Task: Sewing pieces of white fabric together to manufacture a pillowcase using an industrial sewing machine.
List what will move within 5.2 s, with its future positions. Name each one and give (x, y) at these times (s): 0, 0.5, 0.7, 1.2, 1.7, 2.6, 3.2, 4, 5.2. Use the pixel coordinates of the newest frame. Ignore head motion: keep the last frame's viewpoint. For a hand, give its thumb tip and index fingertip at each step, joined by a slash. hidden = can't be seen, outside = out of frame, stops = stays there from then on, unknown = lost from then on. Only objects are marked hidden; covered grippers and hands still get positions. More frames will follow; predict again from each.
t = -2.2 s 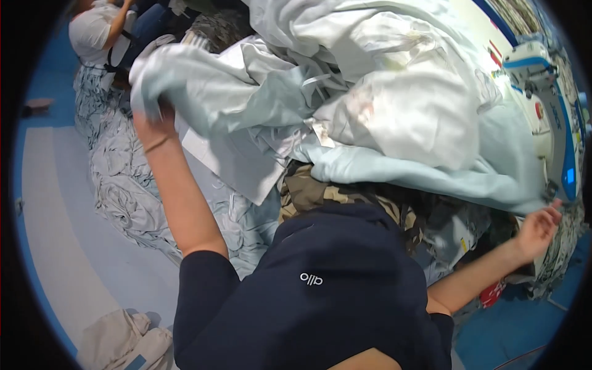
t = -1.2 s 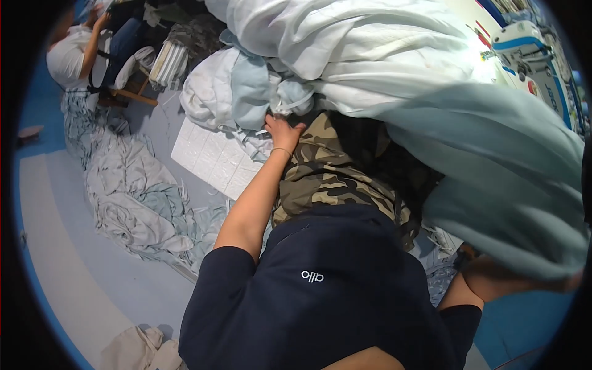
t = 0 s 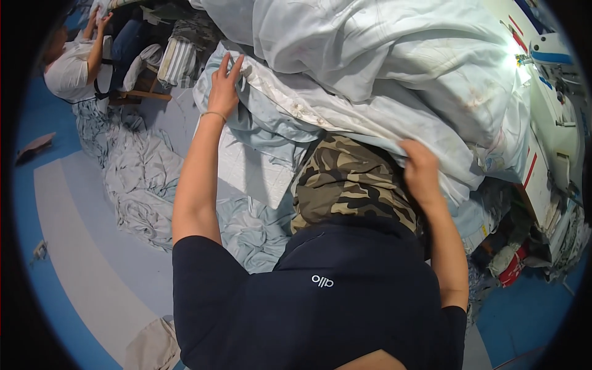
white and pale blue floral fabric: (370, 79) (375, 85) (378, 88) (377, 95) (375, 91) (398, 111) (392, 100) (372, 78) (444, 124)
left hand: (228, 87)/(242, 59) (245, 84)/(250, 76) (219, 95)/(226, 88) (183, 128)/(187, 119) (188, 124)/(189, 114) (158, 63)/(163, 57) (161, 57)/(166, 53) (203, 46)/(204, 47) (427, 186)/(423, 180)
right hand: (409, 157)/(401, 142) (485, 212)/(489, 198) (429, 187)/(431, 165) (420, 166)/(421, 161) (451, 147)/(455, 145) (445, 214)/(448, 212) (472, 213)/(475, 215) (482, 206)/(485, 208) (448, 204)/(453, 196)

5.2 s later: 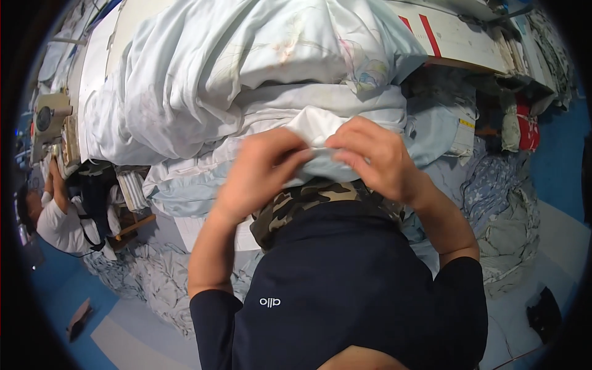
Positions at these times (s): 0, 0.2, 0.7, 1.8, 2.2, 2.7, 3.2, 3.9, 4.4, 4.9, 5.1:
white and pale blue floral fabric: (273, 97) (270, 113) (269, 131) (254, 109) (269, 97) (276, 132) (289, 128) (282, 117) (270, 114) (262, 103) (255, 99)
left hand: (307, 156)/(303, 153) (163, 230)/(163, 228) (130, 263)/(133, 260) (187, 170)/(189, 161) (289, 160)/(288, 157) (78, 281)/(86, 280) (78, 291)/(86, 293) (74, 254)/(76, 244) (88, 226)/(90, 218) (182, 153)/(187, 142) (331, 138)/(333, 119)
right hand: (346, 152)/(342, 142) (357, 204)/(349, 193) (361, 188)/(349, 185) (336, 145)/(336, 143) (333, 159)/(326, 150) (389, 206)/(385, 193) (384, 175)/(375, 167) (384, 154)/(383, 150) (397, 131)/(398, 122) (350, 131)/(348, 127) (349, 130)/(345, 124)

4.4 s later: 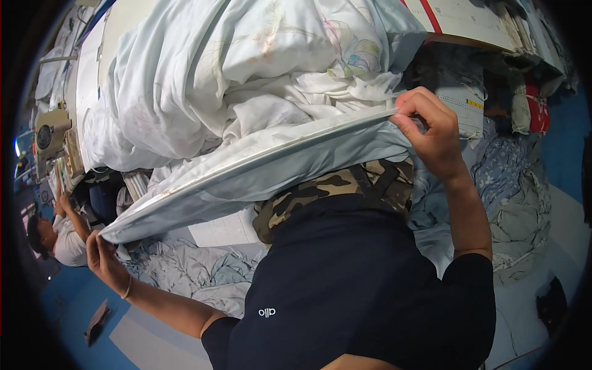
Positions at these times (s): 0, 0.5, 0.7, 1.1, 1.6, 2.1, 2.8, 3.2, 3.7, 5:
white and pale blue floral fabric: (259, 111) (252, 100) (242, 97) (266, 103) (264, 122) (265, 100) (278, 73) (262, 78) (233, 80) (147, 250)
left hand: (97, 237)/(99, 229) (181, 155)/(184, 144) (325, 131)/(326, 111) (197, 223)/(194, 220) (180, 249)/(178, 246) (152, 238)/(155, 235) (141, 201)/(147, 205) (166, 180)/(168, 179) (327, 122)/(329, 99) unknown
right hand: (397, 119)/(397, 110) (346, 122)/(344, 117) (344, 121)/(339, 116) (377, 180)/(370, 173) (378, 170)/(357, 163) (400, 112)/(400, 105) (403, 99)/(408, 92) (367, 104)/(383, 87) (341, 113)/(351, 89) (159, 144)/(122, 137)

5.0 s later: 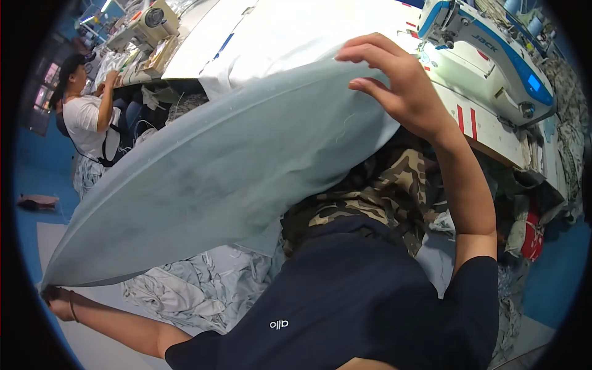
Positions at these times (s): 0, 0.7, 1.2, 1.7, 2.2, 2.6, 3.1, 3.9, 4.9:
white and pale blue floral fabric: (250, 139) (270, 137) (333, 133) (348, 114) (349, 106) (331, 112) (340, 90) (358, 49) (326, 30)
right hand: (354, 88)/(346, 66) (355, 104)/(360, 102) (421, 171)/(419, 168) (414, 186)/(415, 185) (406, 192)/(410, 190) (395, 202)/(401, 198) (411, 171)/(415, 169) (428, 111)/(426, 106) (414, 75)/(413, 66)

